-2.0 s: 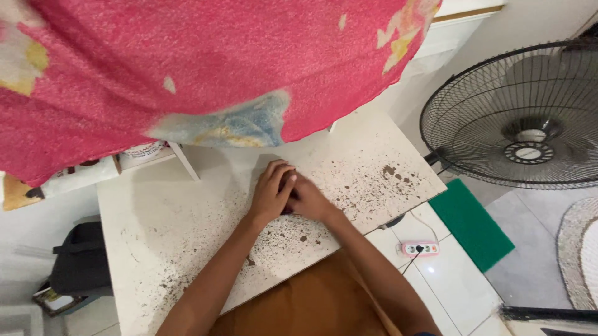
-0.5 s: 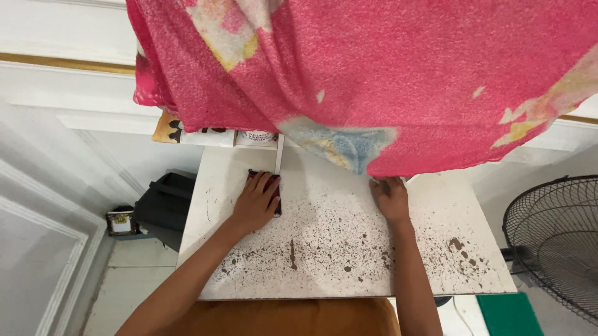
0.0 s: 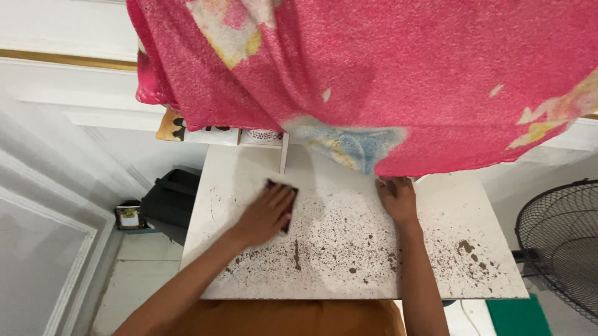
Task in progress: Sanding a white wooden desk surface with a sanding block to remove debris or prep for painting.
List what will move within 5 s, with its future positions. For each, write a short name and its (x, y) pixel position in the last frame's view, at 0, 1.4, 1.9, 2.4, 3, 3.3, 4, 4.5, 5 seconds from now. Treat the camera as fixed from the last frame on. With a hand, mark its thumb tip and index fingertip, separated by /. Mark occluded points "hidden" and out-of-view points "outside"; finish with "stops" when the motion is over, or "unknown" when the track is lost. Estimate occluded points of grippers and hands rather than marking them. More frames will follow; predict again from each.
dark maroon sanding pad: (280, 205) (288, 197) (273, 195) (289, 193) (277, 194) (289, 195) (294, 195) (260, 193) (325, 187)
left hand: (288, 215)/(290, 191) (296, 208)/(298, 186) (284, 205)/(280, 185) (298, 203)/(295, 183) (291, 203)/(288, 182) (299, 203)/(297, 182) (304, 204)/(301, 183) (274, 203)/(269, 181) (332, 199)/(333, 177)

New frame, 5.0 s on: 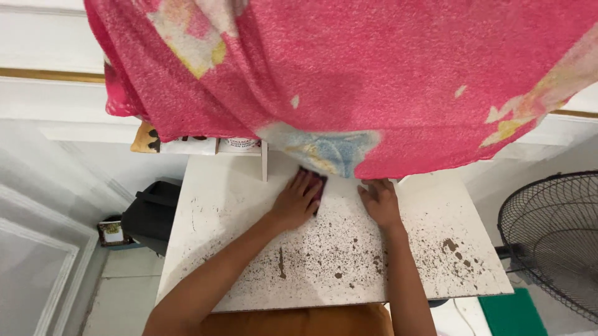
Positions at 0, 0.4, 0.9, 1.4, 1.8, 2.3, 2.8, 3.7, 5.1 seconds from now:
dark maroon sanding pad: (310, 190) (328, 192) (319, 193) (351, 186) (379, 250) (401, 210) (384, 236) hidden (320, 177)
left hand: (317, 202)/(318, 180) (339, 204)/(334, 178) (304, 210)/(304, 192) (304, 212)/(302, 192) (306, 209)/(303, 189) (307, 209)/(303, 189) (304, 210)/(301, 188) (302, 213)/(299, 190) (303, 215)/(300, 192)
right hand: (362, 189)/(365, 181) (363, 188)/(367, 182) (346, 198)/(350, 182) (340, 190)/(345, 181) (350, 260)/(373, 237) (373, 216)/(394, 199) (352, 247)/(378, 224) (354, 170)/(362, 158) (308, 183)/(317, 174)

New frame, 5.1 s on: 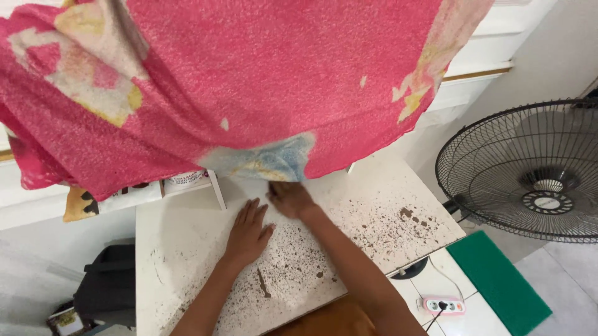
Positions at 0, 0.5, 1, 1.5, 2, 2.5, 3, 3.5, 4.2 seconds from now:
dark maroon sanding pad: (278, 186) (279, 191) (280, 196) (306, 193) (321, 199) (290, 220) (379, 220) (368, 214) (349, 182)
left hand: (272, 225)/(264, 205) (273, 226)/(265, 206) (270, 227)/(260, 197) (270, 227)/(266, 208) (271, 227)/(266, 207) (271, 227)/(267, 207) (319, 225)/(317, 209) (351, 226)/(348, 207) (349, 224)/(348, 207)
right hand: (269, 194)/(275, 184) (314, 179)/(321, 165) (267, 218)/(274, 191) (297, 201)/(297, 186) (312, 193)/(316, 188) (284, 212)/(284, 206) (374, 211)/(376, 209) (364, 204)/(366, 202) (342, 174)/(342, 170)

